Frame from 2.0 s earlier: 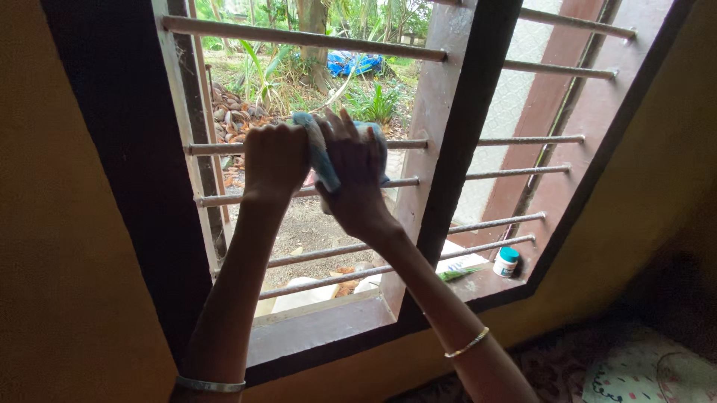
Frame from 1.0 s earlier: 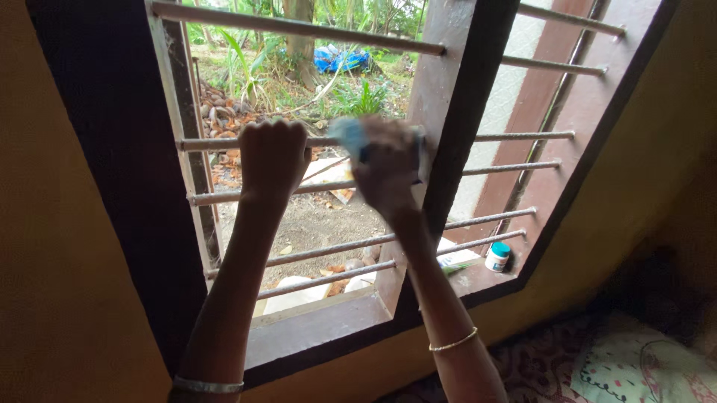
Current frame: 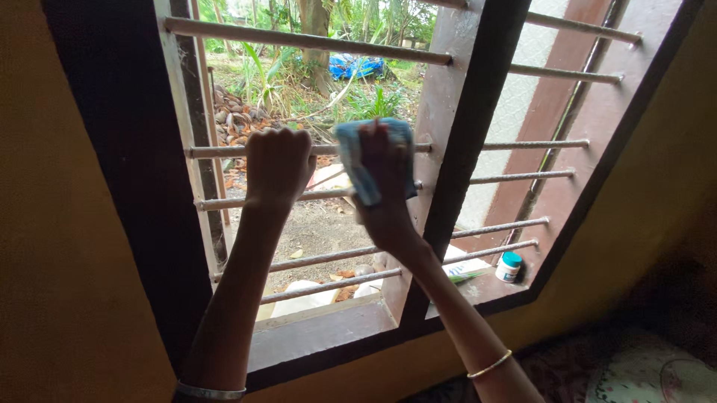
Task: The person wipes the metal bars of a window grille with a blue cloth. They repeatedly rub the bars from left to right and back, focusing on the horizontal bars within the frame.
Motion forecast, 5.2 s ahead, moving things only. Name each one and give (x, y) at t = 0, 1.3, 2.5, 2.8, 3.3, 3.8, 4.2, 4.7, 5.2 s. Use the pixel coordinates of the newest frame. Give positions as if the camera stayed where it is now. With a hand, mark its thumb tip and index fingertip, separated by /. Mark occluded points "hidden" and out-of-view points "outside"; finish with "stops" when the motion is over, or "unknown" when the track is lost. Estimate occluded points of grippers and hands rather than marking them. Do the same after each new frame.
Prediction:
blue cloth: (375, 157) (369, 142) (355, 154) (397, 158) (339, 147) (347, 144) (391, 142) (357, 153) (341, 152)
right hand: (354, 184)/(368, 130) (358, 138)/(362, 147) (343, 184)/(361, 134) (371, 180)/(393, 130) (332, 161)/(334, 141) (334, 140)/(344, 135) (384, 131)/(395, 145) (334, 176)/(352, 131) (314, 174)/(330, 131)

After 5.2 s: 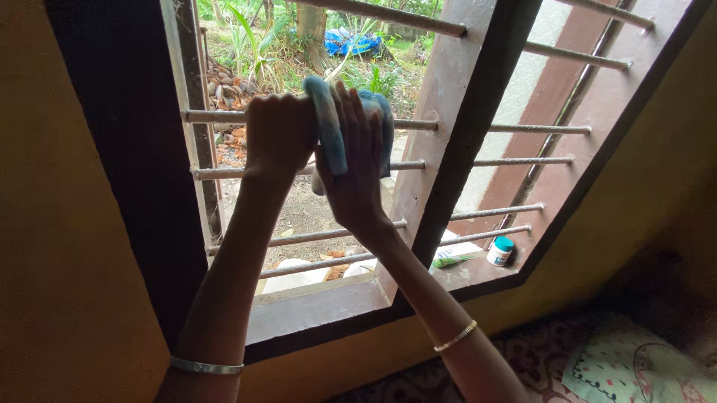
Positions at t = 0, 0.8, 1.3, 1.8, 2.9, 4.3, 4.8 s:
blue cloth: (347, 123) (395, 130) (368, 134) (352, 130) (369, 125) (399, 127) (366, 125)
right hand: (317, 147)/(337, 99) (377, 158)/(398, 112) (350, 164)/(368, 118) (322, 158)/(339, 105) (341, 123)/(340, 84) (389, 118)/(383, 107) (351, 119)/(351, 90)

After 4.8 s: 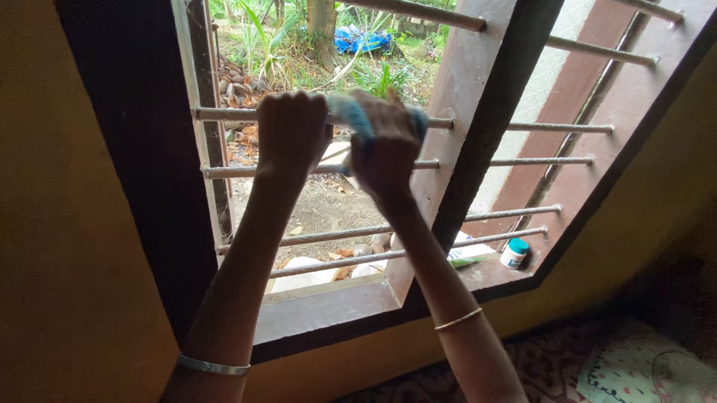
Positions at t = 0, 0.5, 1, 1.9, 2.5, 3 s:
blue cloth: (374, 125) (363, 127) (363, 121) (414, 125) (372, 127) (361, 126)
left hand: (327, 112)/(312, 128) (325, 106)/(313, 128) (336, 105)/(313, 129) (325, 117)/(311, 128) (335, 152)/(315, 112) (328, 154)/(313, 103)
right hand: (360, 119)/(359, 90) (329, 143)/(350, 93) (336, 142)/(354, 89) (406, 131)/(421, 96) (360, 146)/(377, 103) (340, 154)/(361, 106)

